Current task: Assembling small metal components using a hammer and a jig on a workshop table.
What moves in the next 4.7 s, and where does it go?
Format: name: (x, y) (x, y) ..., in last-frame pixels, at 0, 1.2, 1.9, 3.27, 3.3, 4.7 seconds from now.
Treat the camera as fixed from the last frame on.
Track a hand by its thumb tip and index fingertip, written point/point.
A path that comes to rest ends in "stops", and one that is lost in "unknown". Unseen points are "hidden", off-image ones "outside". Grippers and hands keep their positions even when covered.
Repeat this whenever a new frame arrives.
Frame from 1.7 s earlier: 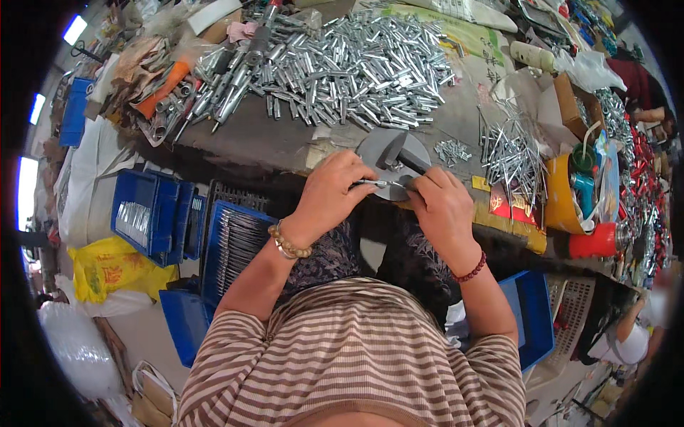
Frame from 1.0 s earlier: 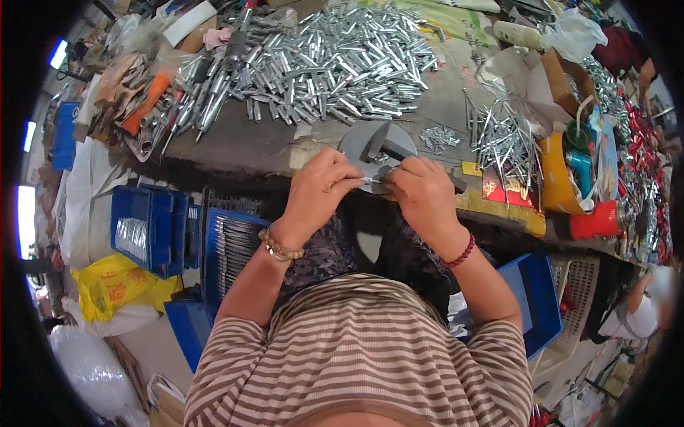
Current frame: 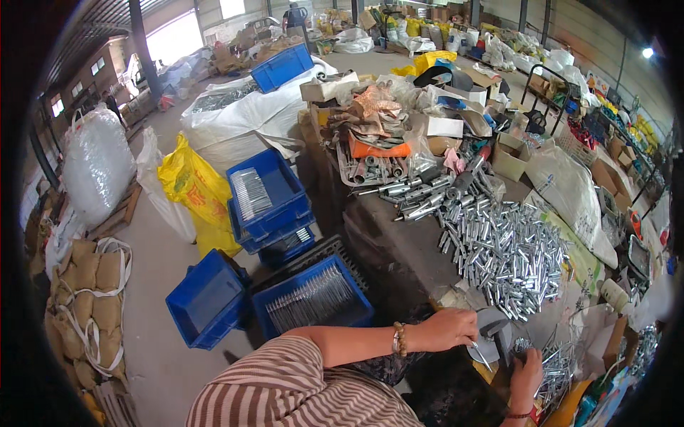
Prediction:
metal sleeve with thin rod: (479, 353) hidden (472, 343) (471, 347) (470, 348) (316, 281)
left hand: (470, 345)/(470, 340) (464, 339)/(465, 336) (462, 336)/(463, 332) (461, 340)/(467, 336) (461, 340)/(467, 335) (324, 285)/(316, 277)
right hand: (517, 364)/(526, 358) (479, 349)/(488, 331) (499, 355)/(509, 345) (485, 368)/(492, 360) (478, 370)/(486, 365) (487, 360)/(495, 348)

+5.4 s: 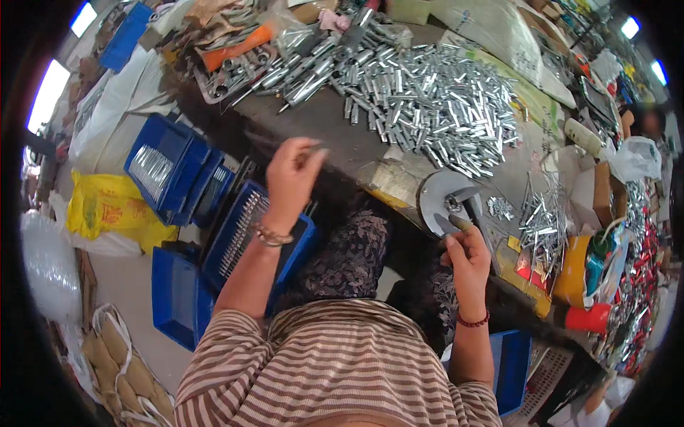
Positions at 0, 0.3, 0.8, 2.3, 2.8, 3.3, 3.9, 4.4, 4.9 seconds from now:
short metal sleeve: hidden hidden (415, 143) (432, 217) (431, 219) (434, 219) (434, 220) (436, 218) (439, 215)
left hand: (322, 154)/(314, 145) (423, 149)/(424, 123) (416, 153)/(419, 142) (422, 218)/(428, 211) (421, 219)/(428, 212) (423, 219)/(429, 213) (423, 221)/(430, 214) (422, 214)/(423, 210) (430, 220)/(430, 212)
right hand: (449, 239)/(452, 220) (447, 240)/(448, 225) (483, 249)/(490, 239) (459, 237)/(460, 232) (483, 230)/(487, 223) (495, 216)/(500, 213) (447, 227)/(453, 222) (450, 226)/(449, 217) (478, 229)/(484, 209)

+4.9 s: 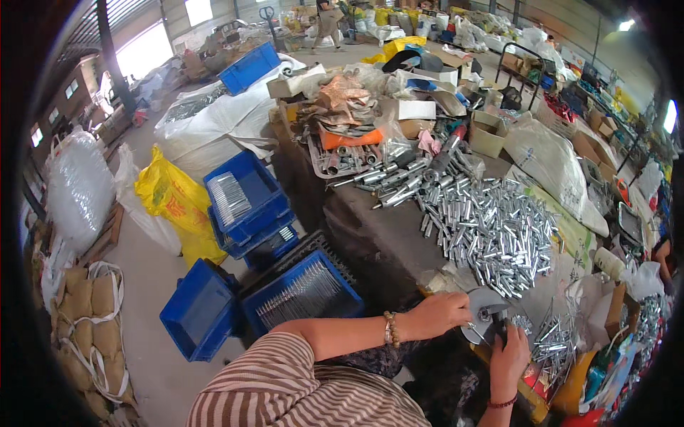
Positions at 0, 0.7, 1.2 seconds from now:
hammer: (499, 321) (498, 332) (504, 336)
right hand: (499, 342)/(509, 326) (495, 356)/(501, 342) (499, 359)/(501, 349)

